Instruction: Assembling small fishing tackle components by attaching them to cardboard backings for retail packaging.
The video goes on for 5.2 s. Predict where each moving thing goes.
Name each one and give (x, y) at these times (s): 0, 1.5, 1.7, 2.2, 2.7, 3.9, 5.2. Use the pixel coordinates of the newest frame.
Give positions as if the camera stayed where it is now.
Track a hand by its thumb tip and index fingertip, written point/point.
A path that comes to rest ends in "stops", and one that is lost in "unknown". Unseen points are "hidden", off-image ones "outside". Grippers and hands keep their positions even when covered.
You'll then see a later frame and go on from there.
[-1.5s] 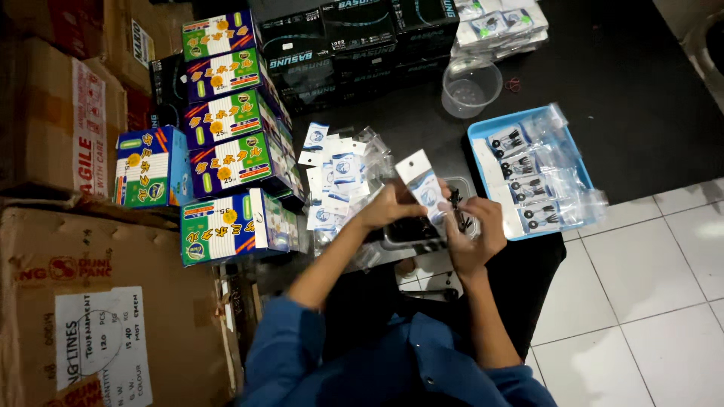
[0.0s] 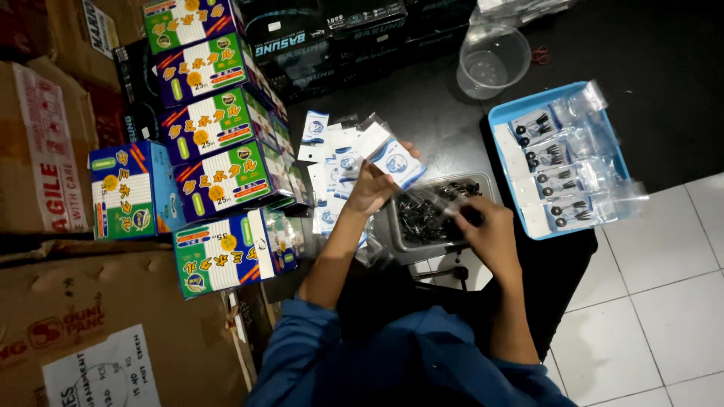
clear packet with blue-white card: (402, 167) (431, 198) (431, 202) (435, 202) (438, 205) (414, 175) (431, 194)
small black ringed tackle piece: hidden (431, 204) (431, 209) (435, 208) (433, 210) (402, 178) (418, 197)
left hand: (392, 181)/(405, 146) (433, 224)/(442, 182) (431, 226)/(442, 186) (435, 226)/(445, 187) (440, 231)/(451, 190) (420, 197)/(419, 153) (435, 219)/(440, 174)
right hand: (450, 213)/(455, 205) (456, 217)/(500, 197) (448, 218)/(487, 185) (454, 229)/(460, 192) (449, 221)/(464, 191) (444, 207)/(442, 202) (463, 206)/(469, 204)

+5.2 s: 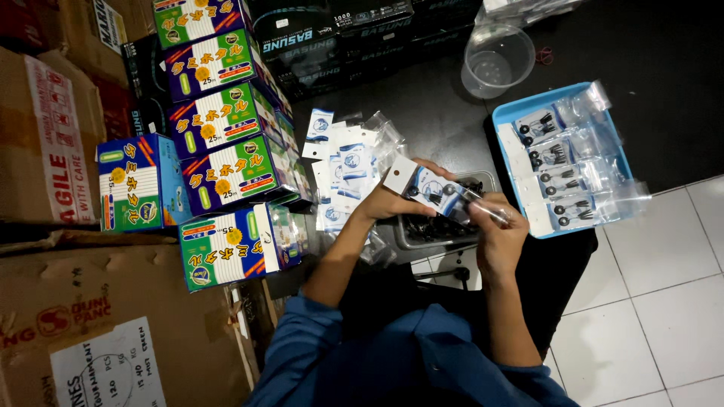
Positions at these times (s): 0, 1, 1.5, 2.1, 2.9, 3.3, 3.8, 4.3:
clear packet with blue-white card: (437, 193) (441, 198) (442, 202) (449, 204) (452, 199) (500, 210) (571, 119) (565, 113)
small black ringed tackle piece: (424, 196) (431, 202) (437, 207) (441, 207) (444, 204) (497, 219) (566, 130) (557, 121)
small black ringed tackle piece: (457, 193) (450, 198) (450, 199) (447, 198) (449, 194) (501, 208) (568, 118) (560, 110)
left hand: (441, 218)/(447, 173) (446, 227)/(455, 184) (451, 231)/(459, 191) (456, 230)/(464, 192) (453, 223)/(454, 182) (495, 242)/(500, 194) (542, 148)/(552, 103) (542, 139)/(545, 104)
right hand: (469, 206)/(475, 204) (465, 208)/(478, 181) (460, 206)/(469, 207) (462, 207)/(466, 205) (486, 211)/(477, 198) (516, 213)/(529, 192) (585, 120)/(602, 90) (579, 117)/(591, 89)

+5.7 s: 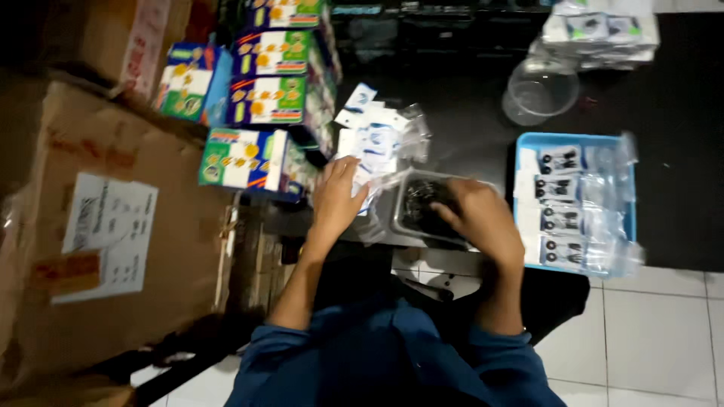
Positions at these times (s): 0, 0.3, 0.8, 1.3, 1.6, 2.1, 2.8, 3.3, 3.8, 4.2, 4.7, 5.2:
clear packet with blue-white card: hidden hidden hidden (385, 125) (384, 136) (398, 121) (418, 176) (414, 185) (431, 162) (447, 156) (451, 166) (439, 143)
left hand: (367, 186)/(359, 164) (357, 200)/(351, 172) (384, 158)/(372, 138) (378, 145)/(368, 122) (378, 146)/(366, 144) (396, 133)/(406, 130) (418, 159)/(441, 147) (407, 160)/(428, 167) (429, 141)/(449, 152) (458, 145)/(469, 159) (446, 192)/(474, 171) (443, 159)/(459, 137)
right hand: (436, 208)/(444, 193) (400, 218)/(402, 196) (415, 208)/(417, 189) (425, 207)/(431, 189) (429, 206)/(435, 187) (435, 188)/(444, 169) (432, 211)/(435, 209) (433, 220)/(436, 219) (411, 230)/(436, 184) (432, 208)/(446, 181) (429, 204)/(455, 173) (467, 209)/(470, 203)

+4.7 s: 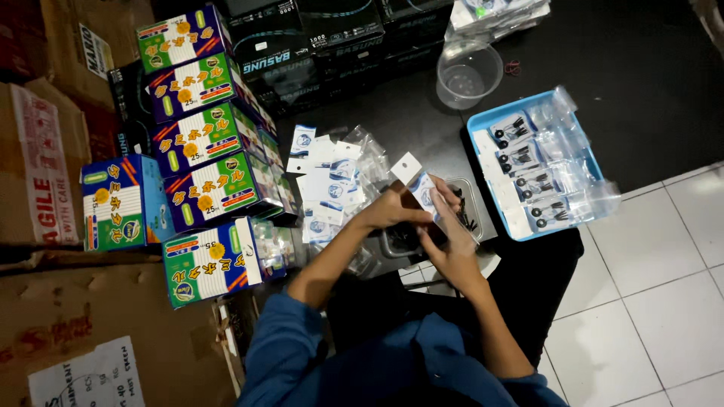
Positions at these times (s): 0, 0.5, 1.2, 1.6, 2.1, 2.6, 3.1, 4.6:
clear packet with blue-white card: (425, 192) (402, 172) (396, 182) (385, 218) (381, 226) (380, 227) (386, 218) (360, 201)
small black ringed tackle piece: hidden hidden hidden hidden (438, 193) (429, 213) (420, 212) hidden
left hand: (435, 222)/(450, 190) (416, 189)/(420, 161) (400, 207)/(413, 169) (398, 233)/(395, 195) (395, 242)/(376, 208) (397, 242)/(376, 208) (404, 226)/(388, 195) (385, 206)/(378, 210)
right hand: (418, 233)/(431, 195) (453, 220)/(454, 214) (436, 215)/(440, 209) (445, 210)/(433, 189) (442, 200)/(436, 174) (444, 219)/(437, 208) (437, 212)/(430, 200) (434, 202)/(435, 189)

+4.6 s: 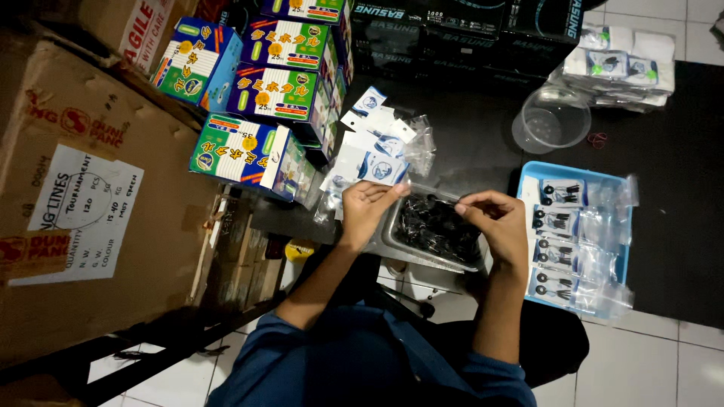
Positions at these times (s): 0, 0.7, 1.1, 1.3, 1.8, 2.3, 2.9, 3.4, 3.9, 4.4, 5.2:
clear packet with blue-white card: (388, 172) (404, 178) (414, 185) (419, 188) (421, 189) (427, 192) (436, 198) (432, 204) (438, 196) (455, 185) (432, 171)
small black ringed tackle piece: hidden (425, 195) (423, 197) (424, 197) (426, 197) (430, 196) (433, 197) (427, 206) (434, 200) (448, 188) (425, 170)
left hand: (407, 188)/(399, 189) (423, 199)/(414, 196) (428, 208)/(421, 204) (430, 214)/(423, 209) (429, 216)/(424, 207) (437, 222)/(426, 206) (417, 189)/(416, 195) (421, 188)/(418, 195) (425, 194)/(418, 198) (446, 206)/(468, 166) (438, 189)/(452, 155)
right hand: (453, 210)/(460, 199) (442, 205)/(453, 195) (441, 212)/(454, 198) (438, 215)/(450, 198) (438, 216)/(437, 202) (437, 211)/(443, 203) (441, 204)/(446, 199) (432, 216)/(437, 207) (435, 203)/(446, 198) (458, 202)/(465, 194) (440, 215)/(452, 210)

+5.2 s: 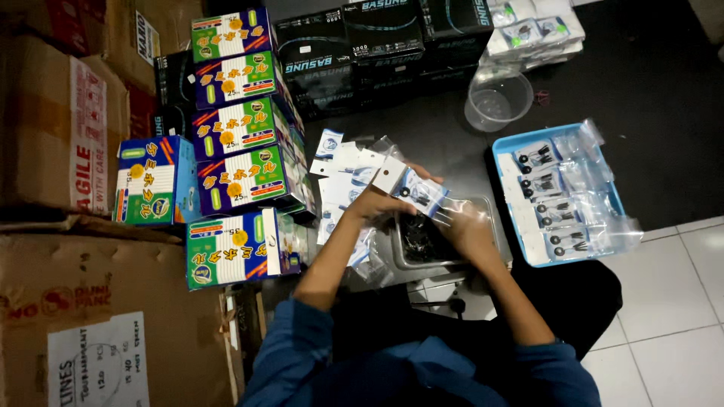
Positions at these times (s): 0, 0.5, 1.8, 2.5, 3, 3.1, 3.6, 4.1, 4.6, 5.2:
clear packet with blue-white card: (421, 193) (406, 184) (416, 188) (435, 195) (433, 192) (433, 192) (431, 188) stops
small black ringed tackle piece: (414, 196) (398, 186) (407, 191) (427, 200) (424, 197) (424, 197) (422, 194) stops
small black ringed tackle piece: hidden (464, 212) (470, 210) (481, 215) (473, 206) (471, 207) (481, 202) (477, 201) (497, 192) hidden
left hand: (435, 209)/(431, 171) (407, 202)/(415, 165) (418, 207)/(421, 168) (443, 214)/(443, 176) (439, 211)/(437, 175) (440, 211)/(437, 174) (442, 208)/(436, 169) (440, 206)/(434, 170) (433, 193)/(429, 164) (444, 197)/(429, 171)
right hand: (438, 225)/(447, 215) (461, 231)/(464, 220) (472, 213)/(461, 196) (501, 215)/(487, 199) (486, 207)/(495, 202) (482, 208)/(490, 202) (498, 207)/(508, 200) (493, 204)/(503, 197) (512, 187)/(516, 180) (479, 201)/(479, 195)

